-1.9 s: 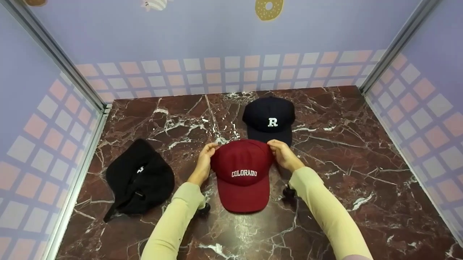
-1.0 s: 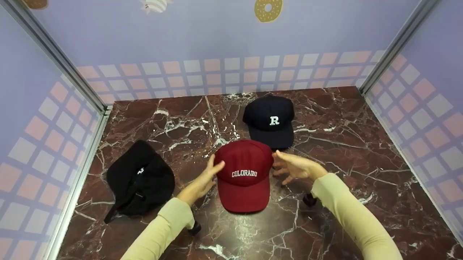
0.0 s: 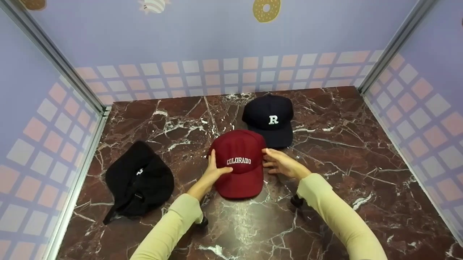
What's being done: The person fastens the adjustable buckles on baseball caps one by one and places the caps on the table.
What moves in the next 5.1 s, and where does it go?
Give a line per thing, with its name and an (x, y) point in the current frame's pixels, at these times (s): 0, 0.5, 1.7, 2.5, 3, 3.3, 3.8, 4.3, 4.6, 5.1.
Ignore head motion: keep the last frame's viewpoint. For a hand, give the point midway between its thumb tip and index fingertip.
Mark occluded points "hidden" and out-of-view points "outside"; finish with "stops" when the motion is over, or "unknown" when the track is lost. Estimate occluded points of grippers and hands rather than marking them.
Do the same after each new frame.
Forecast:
red COLORADO baseball cap: (238, 162) (240, 154) (239, 140) stops
navy baseball cap with letter R: (270, 120) (271, 115) (276, 106) stops
right hand: (262, 148) (262, 141) (260, 133) (260, 135) (267, 141) stops

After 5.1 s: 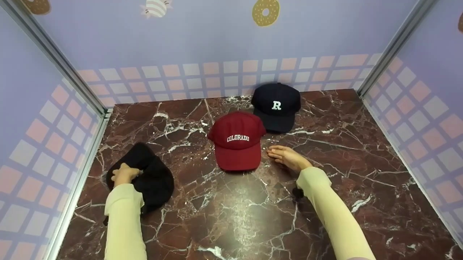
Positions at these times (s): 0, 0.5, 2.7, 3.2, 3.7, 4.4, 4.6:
black baseball cap with white logo: (145, 181) (148, 180) hidden (164, 167) (180, 162) (209, 157) (217, 157)

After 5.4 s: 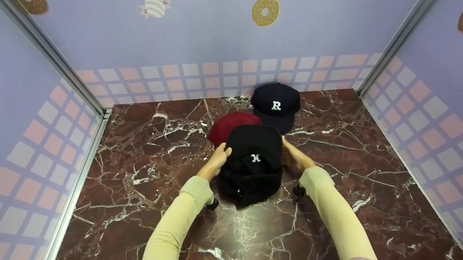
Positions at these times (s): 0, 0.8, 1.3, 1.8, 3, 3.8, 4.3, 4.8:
red COLORADO baseball cap: (228, 126) (228, 126) (235, 137) hidden (226, 134) stops
black baseball cap with white logo: (252, 164) (269, 170) (278, 174) (277, 171) (273, 165) (273, 166) (273, 165) (271, 162)
left hand: (229, 142) (246, 146) (250, 151) unknown
right hand: (272, 139) (283, 145) (289, 150) (288, 147) (268, 142) (278, 172) (278, 174) (277, 162)

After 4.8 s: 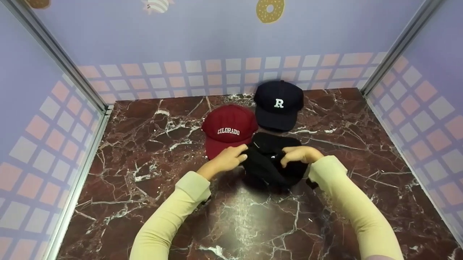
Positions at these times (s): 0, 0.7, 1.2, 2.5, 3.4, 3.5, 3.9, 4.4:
black baseball cap with white logo: (273, 161) (269, 162) (268, 166) (268, 169) stops
left hand: (245, 152) (239, 150) (243, 157) (249, 163) (248, 164) (248, 164) (246, 164) (244, 162)
right hand: (279, 161) (279, 160) (274, 162) (262, 155) (258, 145) (259, 145) (257, 149) (260, 153)

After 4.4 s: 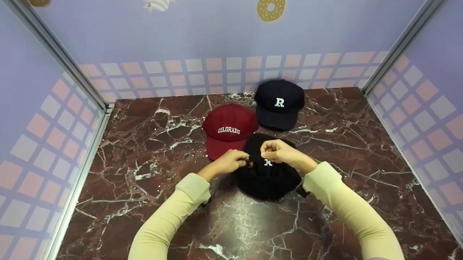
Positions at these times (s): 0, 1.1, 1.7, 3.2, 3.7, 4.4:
right hand: (261, 152) (258, 156) (257, 156) (254, 160) (253, 161) (252, 156)

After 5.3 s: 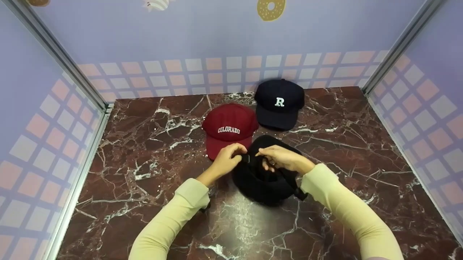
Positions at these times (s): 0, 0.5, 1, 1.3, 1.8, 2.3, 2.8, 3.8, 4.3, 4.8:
right hand: (254, 152) (257, 161) (251, 158) (247, 156) (247, 160) (251, 161) (247, 164) (255, 169) stops

